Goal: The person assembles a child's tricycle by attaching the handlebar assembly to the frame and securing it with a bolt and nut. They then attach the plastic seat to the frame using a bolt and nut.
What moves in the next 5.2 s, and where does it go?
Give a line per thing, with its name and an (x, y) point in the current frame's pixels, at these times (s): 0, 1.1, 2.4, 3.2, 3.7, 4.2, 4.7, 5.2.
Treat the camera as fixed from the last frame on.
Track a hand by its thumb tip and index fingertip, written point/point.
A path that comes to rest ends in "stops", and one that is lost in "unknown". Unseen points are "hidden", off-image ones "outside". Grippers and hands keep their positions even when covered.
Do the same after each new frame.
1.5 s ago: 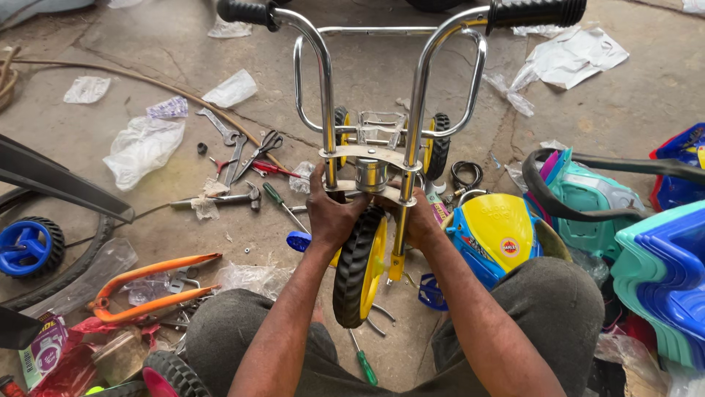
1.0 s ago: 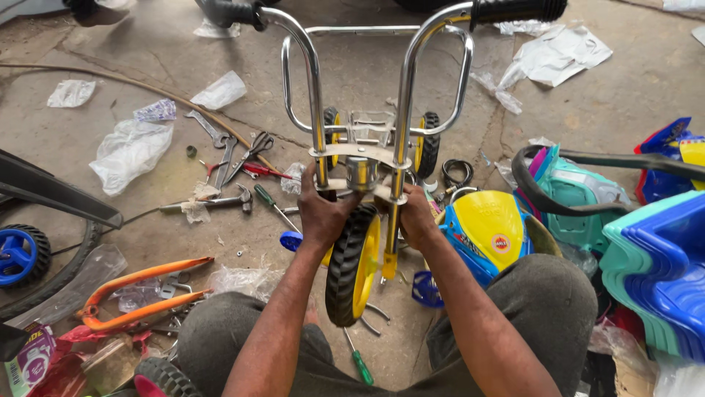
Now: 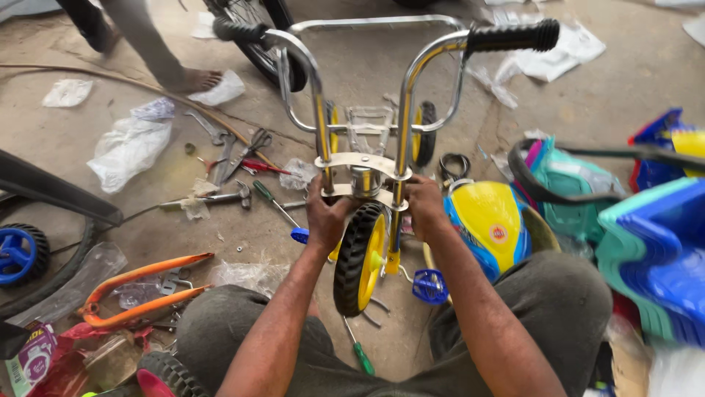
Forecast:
chrome tricycle with yellow wheels: (365, 176) (376, 264) (355, 225) (340, 222) (341, 221) (340, 221) (337, 222) (338, 237)
left hand: (354, 198)/(341, 175) (371, 293)/(371, 282) (362, 256)/(349, 230) (342, 240)/(336, 226) (346, 245)/(342, 230) (347, 250)/(332, 236) (405, 372)/(408, 365) (307, 349)/(299, 345)
right hand: (399, 187)/(389, 179) (379, 215)/(382, 206) (369, 238)/(365, 233) (348, 238)/(344, 237) (351, 237)/(348, 239) (357, 240)/(352, 236) (348, 244)/(354, 236) (366, 295)/(377, 263)

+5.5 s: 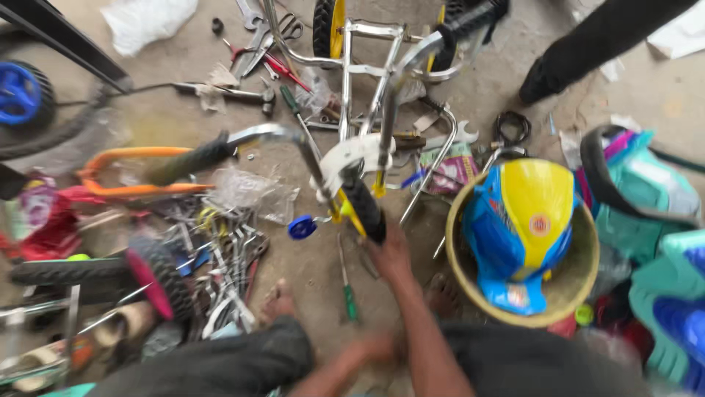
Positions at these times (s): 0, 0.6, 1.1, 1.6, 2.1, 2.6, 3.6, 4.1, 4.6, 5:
chrome tricycle with yellow wheels: (355, 160) (362, 195) (359, 208) (365, 194) (361, 203) (359, 209) (363, 202) (290, 186) (312, 191) (364, 218)
blue and yellow plastic fairing: (520, 226) (520, 226) (520, 226) (519, 225) (521, 221) (513, 223) (490, 229) stops
left hand: (394, 330)/(400, 321) (340, 246)/(334, 238) (320, 213)/(301, 200) (343, 193)/(332, 195) (331, 205)/(317, 183) (359, 280)/(344, 253) (341, 178)/(343, 190) (249, 150)/(263, 178) (280, 161)/(279, 199) (342, 186)/(327, 218)
right hand: (361, 241)/(382, 209) (355, 279)/(375, 252) (521, 273)/(552, 282) (536, 285)/(552, 301) (531, 277)/(528, 271) (521, 294)/(509, 274) (355, 311)/(362, 298) (367, 285)/(371, 274) (368, 259)/(371, 256) (391, 299)/(390, 298)

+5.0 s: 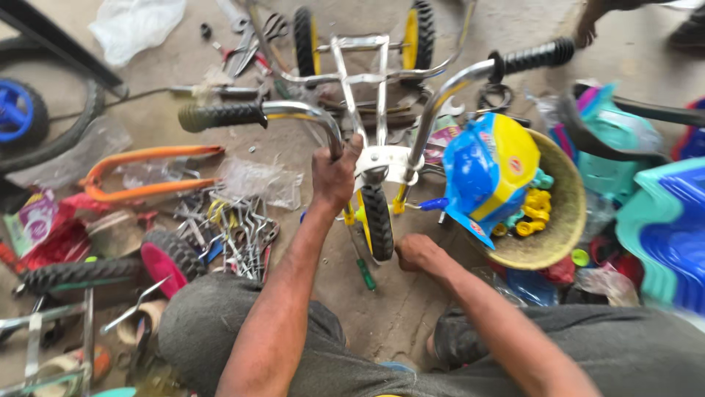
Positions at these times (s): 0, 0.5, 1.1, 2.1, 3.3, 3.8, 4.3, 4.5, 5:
chrome tricycle with yellow wheels: (383, 162) (393, 164) (363, 182) (353, 181) (382, 161) (378, 167) (380, 167) (377, 173) (387, 162)
left hand: (359, 138)/(346, 173) (366, 171)/(366, 151) (335, 186)/(324, 156) (264, 130)/(265, 128) (286, 129)/(264, 134) (262, 109)/(244, 141) (262, 108)/(247, 143) (272, 116)/(251, 140) (235, 126)/(240, 133)
right hand: (405, 260)/(404, 260) (405, 214)/(390, 201) (329, 101)/(327, 90) (279, 105)/(276, 100) (284, 90)/(286, 85) (280, 97)/(284, 94) (282, 95)/(284, 90) (293, 93)/(295, 85) (293, 97)/(295, 85)

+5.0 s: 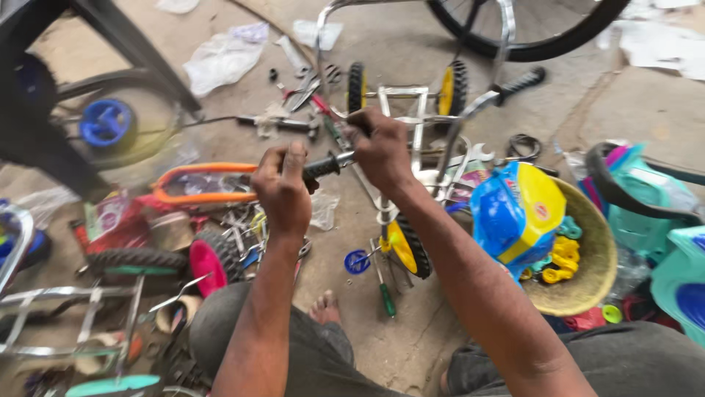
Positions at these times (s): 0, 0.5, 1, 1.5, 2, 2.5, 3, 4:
chrome tricycle with yellow wheels: (419, 182) (396, 191) (391, 184) (395, 184) (397, 183) (394, 183) (390, 190) (418, 187)
left hand: (301, 141)/(302, 148) (306, 134)/(308, 132) (314, 130)/(316, 128) (317, 133)/(320, 129) (316, 134)/(320, 132) (316, 133)/(319, 130) (317, 131)/(317, 133) (315, 125)/(316, 133)
right hand: (346, 126)/(349, 117) (332, 123)/(330, 123) (326, 126)/(327, 132) (339, 131)/(333, 137) (336, 132)/(331, 132) (334, 133)/(327, 127) (365, 151)/(359, 134) (495, 266)/(490, 251)

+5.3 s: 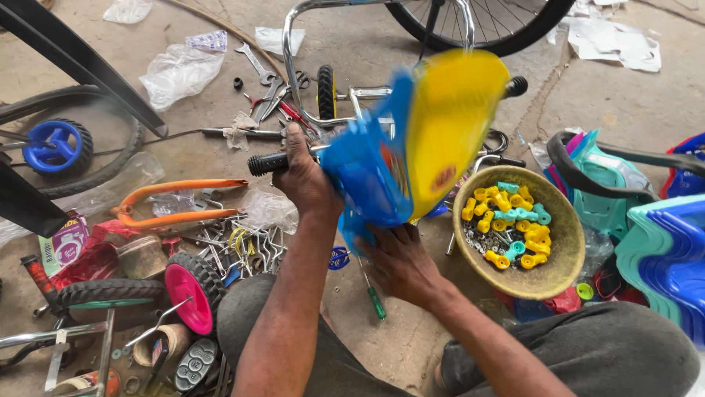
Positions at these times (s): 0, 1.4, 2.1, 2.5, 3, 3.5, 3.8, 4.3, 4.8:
chrome tricycle with yellow wheels: (358, 121) (364, 117) (362, 110) (362, 110) (367, 120) (343, 159) (339, 164) (346, 162) (352, 154)
blue and yellow plastic fairing: (410, 149) (386, 183) (384, 178) (378, 183) (389, 191) (387, 183) (382, 182) (378, 173) (375, 167)
left hand: (290, 129)/(302, 138) (314, 147)/(314, 143) (329, 181)/(310, 144) (318, 173)/(311, 153) (342, 187)/(326, 165) (342, 183)/(322, 157) (341, 184)/(321, 159) (346, 184)/(326, 160) (347, 187)/(329, 163)
right hand: (376, 267)/(362, 244) (428, 131)/(444, 118) (421, 112)/(436, 105) (417, 102)/(429, 95) (436, 106)/(450, 98) (380, 308)/(374, 303) (397, 288)/(390, 282) (356, 298)/(349, 293) (336, 292)/(333, 285)

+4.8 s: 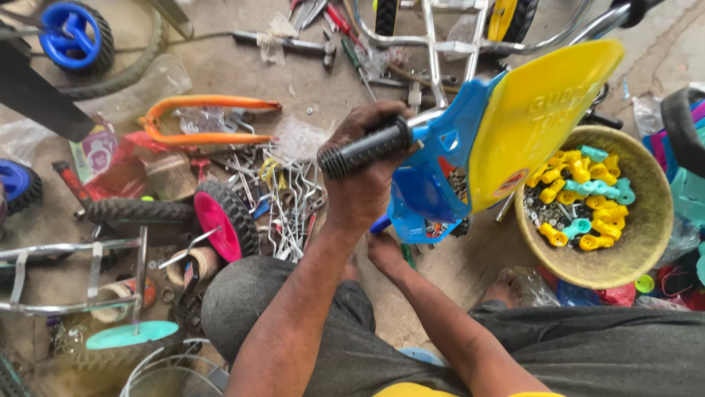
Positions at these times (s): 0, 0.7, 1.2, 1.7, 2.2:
chrome tricycle with yellow wheels: (435, 105) (443, 90) stops
blue and yellow plastic fairing: (485, 143) (500, 118) stops
small metal bolt: hidden (433, 162) (432, 155) (431, 148) (430, 150)
right hand: (367, 240)/(365, 232) (445, 178)/(449, 171) (437, 156)/(430, 137) (442, 156)/(444, 140) (446, 154)/(443, 144)

